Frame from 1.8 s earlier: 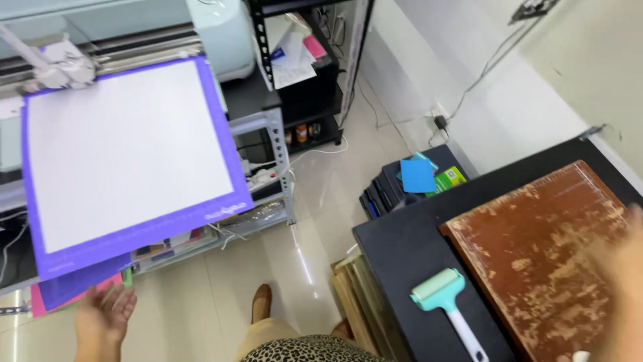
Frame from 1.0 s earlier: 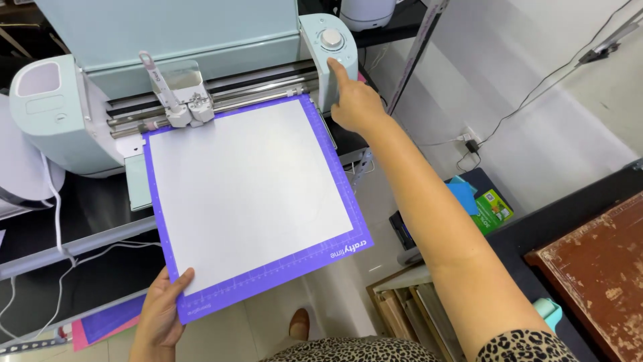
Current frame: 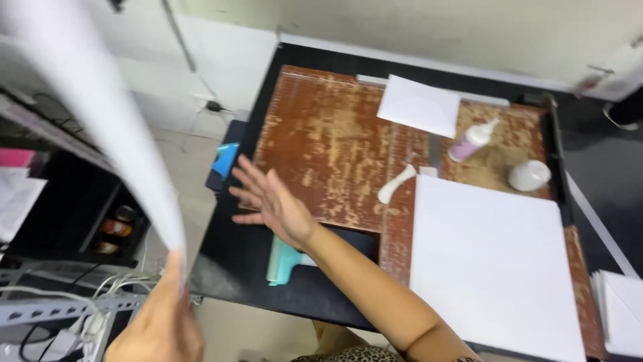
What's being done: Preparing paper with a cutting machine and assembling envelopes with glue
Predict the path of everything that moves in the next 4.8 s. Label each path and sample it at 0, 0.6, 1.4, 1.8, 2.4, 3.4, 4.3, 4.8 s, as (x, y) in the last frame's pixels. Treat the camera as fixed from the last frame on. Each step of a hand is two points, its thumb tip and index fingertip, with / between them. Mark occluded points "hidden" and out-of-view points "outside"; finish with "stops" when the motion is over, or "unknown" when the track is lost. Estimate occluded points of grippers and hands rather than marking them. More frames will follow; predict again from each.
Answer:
purple cutting mat: (106, 116) (298, 147) (293, 153) (293, 152) (285, 146) (275, 140) (237, 128) (233, 123)
white cut-out envelope blank: hidden hidden (353, 168) (343, 169) (339, 162) (337, 161) (327, 157) (324, 162)
white paper offcut frame: hidden hidden (295, 194) (271, 194) (257, 194) (241, 188) (207, 183) (239, 171)
left hand: (196, 291)/(208, 239) (319, 197)/(329, 189) (299, 186)/(314, 178) (270, 174)/(283, 161) (255, 174)/(265, 159) (238, 169)/(245, 153) (202, 172)/(205, 154) unknown
right hand: (274, 174)/(244, 160) (374, 158)/(347, 154) (342, 168)/(355, 162) (344, 165)/(359, 160) (357, 165)/(399, 146) (304, 170)/(310, 147) (292, 172)/(295, 145) (325, 234)/(317, 187)

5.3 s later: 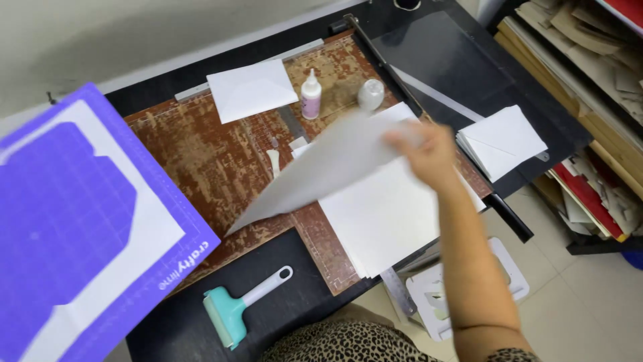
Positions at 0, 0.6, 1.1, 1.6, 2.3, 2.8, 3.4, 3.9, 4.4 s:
purple cutting mat: (65, 231) (175, 234) (154, 234) (130, 253) (159, 272) (177, 229) (74, 211) stops
white cut-out envelope blank: (327, 166) (460, 82) (440, 80) stops
white paper offcut frame: (146, 241) (156, 319) (146, 317) (105, 325) (279, 97) (475, 268) outside (538, 300) (499, 279)
square white paper sheet: (387, 206) (387, 206) (387, 206) (387, 206) (387, 206) (387, 206) (387, 206) (387, 206) (400, 168)
left hand: (35, 355)/(23, 331) (141, 324)/(131, 312) (168, 350)/(140, 321) (155, 353)/(130, 329) outside (135, 328)/(112, 316) (414, 271)/(401, 233) (417, 254)/(410, 225) (407, 231)/(415, 214)
right hand: (386, 135)/(384, 131) (482, 100)/(489, 91) (203, 276)/(180, 238) (137, 336)/(111, 323) outside unknown

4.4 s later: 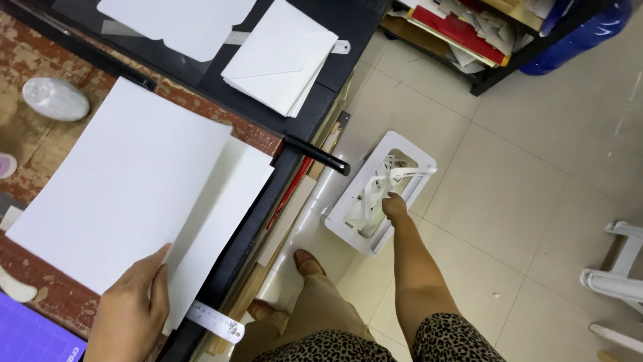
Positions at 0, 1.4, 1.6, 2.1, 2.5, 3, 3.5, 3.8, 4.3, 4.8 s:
square white paper sheet: (126, 191) outside outside outside outside outside outside outside stops
left hand: (162, 273)/(168, 242) outside outside outside outside outside outside outside outside outside
right hand: (389, 203)/(389, 192) (65, 355)/(23, 314) (11, 325)/outside outside outside outside outside outside outside outside

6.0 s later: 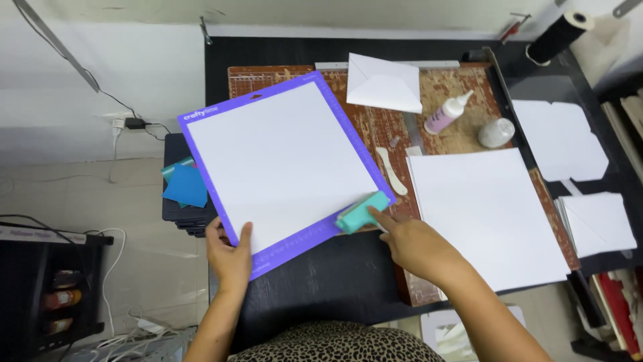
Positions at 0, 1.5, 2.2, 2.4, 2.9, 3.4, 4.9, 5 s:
purple cutting mat: (284, 169) (290, 170) (307, 162) (307, 162) (306, 168) (307, 168) outside outside
square white paper sheet: (281, 164) (286, 165) (303, 156) (303, 156) (303, 164) (307, 161) outside outside
teal roller with white handle: (364, 213) (316, 96) (264, 155) (231, 100) (295, 239) (315, 286) hidden hidden
left hand: (246, 226)/(224, 218) (249, 221)/(215, 201) (243, 211)/(229, 186) (237, 211)/(231, 188) (249, 194)/(232, 186) (248, 164)/(235, 156) outside outside
right hand: (384, 240)/(370, 207) (328, 108)/(322, 88) (271, 166)/(269, 154) (237, 123)/(239, 116) (318, 276)/(301, 234) (342, 293)/(328, 279) outside outside

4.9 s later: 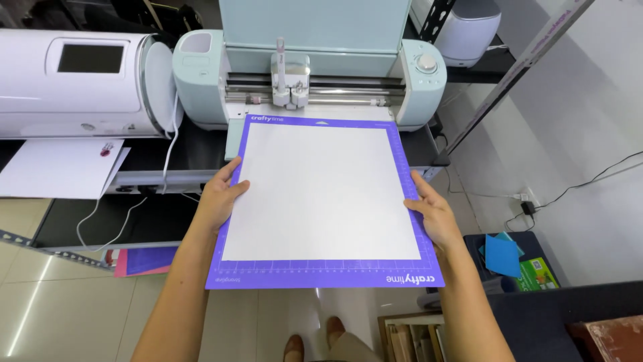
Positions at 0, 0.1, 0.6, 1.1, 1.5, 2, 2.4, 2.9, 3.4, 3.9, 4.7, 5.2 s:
purple cutting mat: (321, 196) (322, 190) (318, 175) (318, 177) (315, 179) (318, 172) stops
square white paper sheet: (321, 189) (322, 184) (318, 169) stops
left hand: (250, 182)/(240, 156) (251, 181)/(239, 153) (255, 167)/(247, 144) (255, 167)/(249, 144) (254, 168)/(247, 145) (226, 163)/(226, 154) (218, 187)/(211, 149) (222, 185)/(211, 152) (222, 183)/(209, 155) stops
right hand: (408, 202)/(414, 170) (406, 197)/(411, 167) (394, 180)/(400, 151) (412, 117)/(423, 79) (410, 117)/(419, 73) (410, 121)/(423, 75) (413, 124)/(428, 78) stops

